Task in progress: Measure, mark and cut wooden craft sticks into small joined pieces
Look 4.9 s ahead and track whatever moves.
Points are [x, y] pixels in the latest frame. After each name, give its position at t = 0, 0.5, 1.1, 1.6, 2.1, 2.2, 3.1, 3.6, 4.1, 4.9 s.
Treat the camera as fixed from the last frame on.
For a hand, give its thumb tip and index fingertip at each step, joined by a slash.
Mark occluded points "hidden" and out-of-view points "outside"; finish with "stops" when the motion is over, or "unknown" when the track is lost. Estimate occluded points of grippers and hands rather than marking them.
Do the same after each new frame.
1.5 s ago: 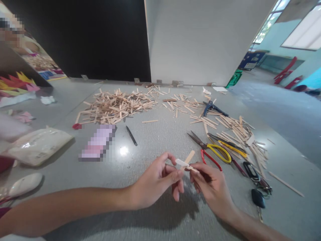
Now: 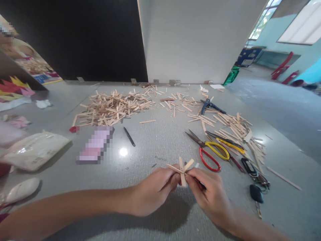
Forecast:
star of joined craft sticks: [182, 171] [183, 171] [182, 170] [183, 172] [184, 171] [183, 171] [184, 182] [187, 167] [181, 165] [181, 166]
left hand: [184, 173]/[177, 190] [189, 171]/[176, 192] [189, 172]/[176, 191] [189, 174]/[176, 194] [190, 173]/[178, 192] [190, 174]/[179, 193] [180, 182]/[177, 202] [171, 149]/[168, 164] [178, 171]/[175, 184] [168, 174]/[173, 181]
right hand: [185, 174]/[186, 190] [185, 173]/[183, 189] [181, 172]/[182, 190] [180, 172]/[181, 189] [180, 169]/[182, 187] [180, 171]/[183, 190] [184, 176]/[182, 180] [191, 161]/[193, 160] [180, 168]/[188, 176] [177, 169]/[183, 179]

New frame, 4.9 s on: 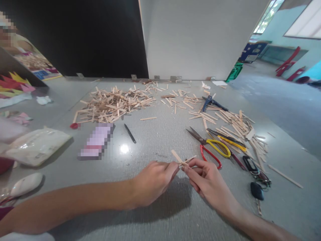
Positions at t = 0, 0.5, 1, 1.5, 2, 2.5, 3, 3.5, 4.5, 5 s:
left hand: [168, 171]/[174, 178] [177, 163]/[170, 176] [178, 162]/[167, 176] [176, 162]/[171, 176] [177, 161]/[173, 175] [179, 164]/[174, 178] [177, 167]/[169, 179] [177, 160]/[173, 175] [178, 164]/[187, 147] [180, 172]/[194, 153]
right hand: [178, 166]/[184, 176] [184, 164]/[183, 176] [192, 167]/[184, 162] [192, 167]/[189, 167] [185, 168]/[178, 175] [187, 172]/[180, 174] [188, 173]/[181, 176] [191, 170]/[191, 173] [194, 160]/[188, 165] [190, 160]/[185, 166]

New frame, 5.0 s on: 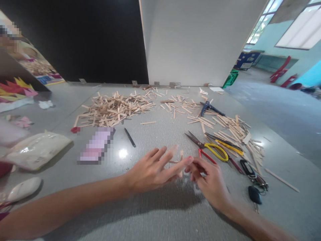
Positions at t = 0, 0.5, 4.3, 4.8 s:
star of joined craft sticks: [181, 163] [181, 172] [159, 139] [152, 132]
left hand: [179, 175]/[192, 156] [177, 186]/[189, 152] [163, 145]/[161, 125] [155, 135]/[152, 115]

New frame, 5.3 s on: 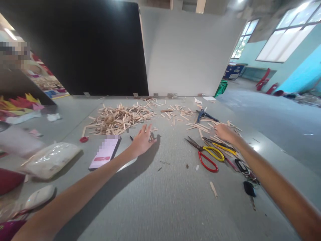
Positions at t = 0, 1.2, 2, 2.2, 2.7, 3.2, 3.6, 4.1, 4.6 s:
black pen: [131, 139] [131, 139] [139, 137] [141, 137] [182, 171] [195, 163] [192, 158] [192, 172] hidden
full-length wooden craft stick: hidden [176, 168] [167, 172] [167, 172] [173, 169] [175, 170] [174, 168] [167, 161] hidden
left hand: [154, 139]/[152, 124] [176, 168]/[169, 183] [136, 145]/[134, 139] [137, 152]/[140, 145] [172, 179]/[173, 185] [176, 186]/[175, 182] [173, 183]/[173, 179] [153, 165]/[161, 165] [143, 155]/[154, 151]

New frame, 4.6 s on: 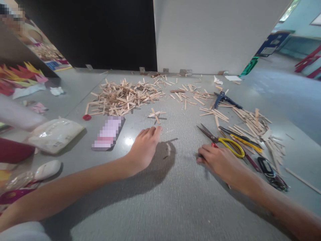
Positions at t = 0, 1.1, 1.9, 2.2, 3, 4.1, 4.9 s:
black pen: hidden [172, 142] [158, 126] [156, 125] [152, 119] [150, 119] [153, 121]
full-length wooden craft stick: hidden [169, 130] hidden hidden [148, 110] [146, 110] [148, 112]
short cut craft stick piece: [229, 185] hidden [172, 174] [168, 148] [173, 117] hidden hidden
left hand: [148, 139]/[160, 136] [162, 148]/[171, 148] [153, 130]/[160, 129] [152, 130]/[157, 129] [147, 123]/[153, 121] [146, 122]/[152, 121] [149, 125]/[153, 125]
right hand: [196, 157]/[198, 160] [222, 192]/[211, 198] [186, 177]/[175, 179] [177, 147]/[172, 150] [176, 117]/[174, 123] [151, 140]/[153, 145] [175, 119]/[176, 120]

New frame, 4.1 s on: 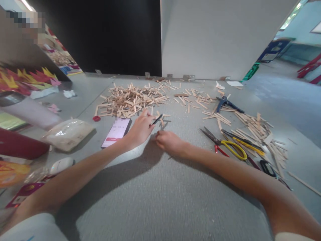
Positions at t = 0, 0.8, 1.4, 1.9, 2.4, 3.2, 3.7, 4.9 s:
black pen: [156, 120] [159, 122] [160, 126] [162, 127] [161, 127] [161, 125] stops
short cut craft stick piece: hidden hidden hidden [193, 131] [186, 120] hidden hidden hidden
left hand: [152, 124]/[157, 123] [154, 126]/[158, 127] [157, 131]/[160, 131] [156, 132]/[161, 133] [155, 132]/[160, 133] stops
right hand: [156, 142]/[157, 146] [179, 121]/[180, 123] [220, 150]/[212, 153] [195, 132]/[195, 135] [186, 125]/[186, 125] [194, 119]/[190, 124] [186, 136]/[182, 143] [191, 122]/[186, 126]

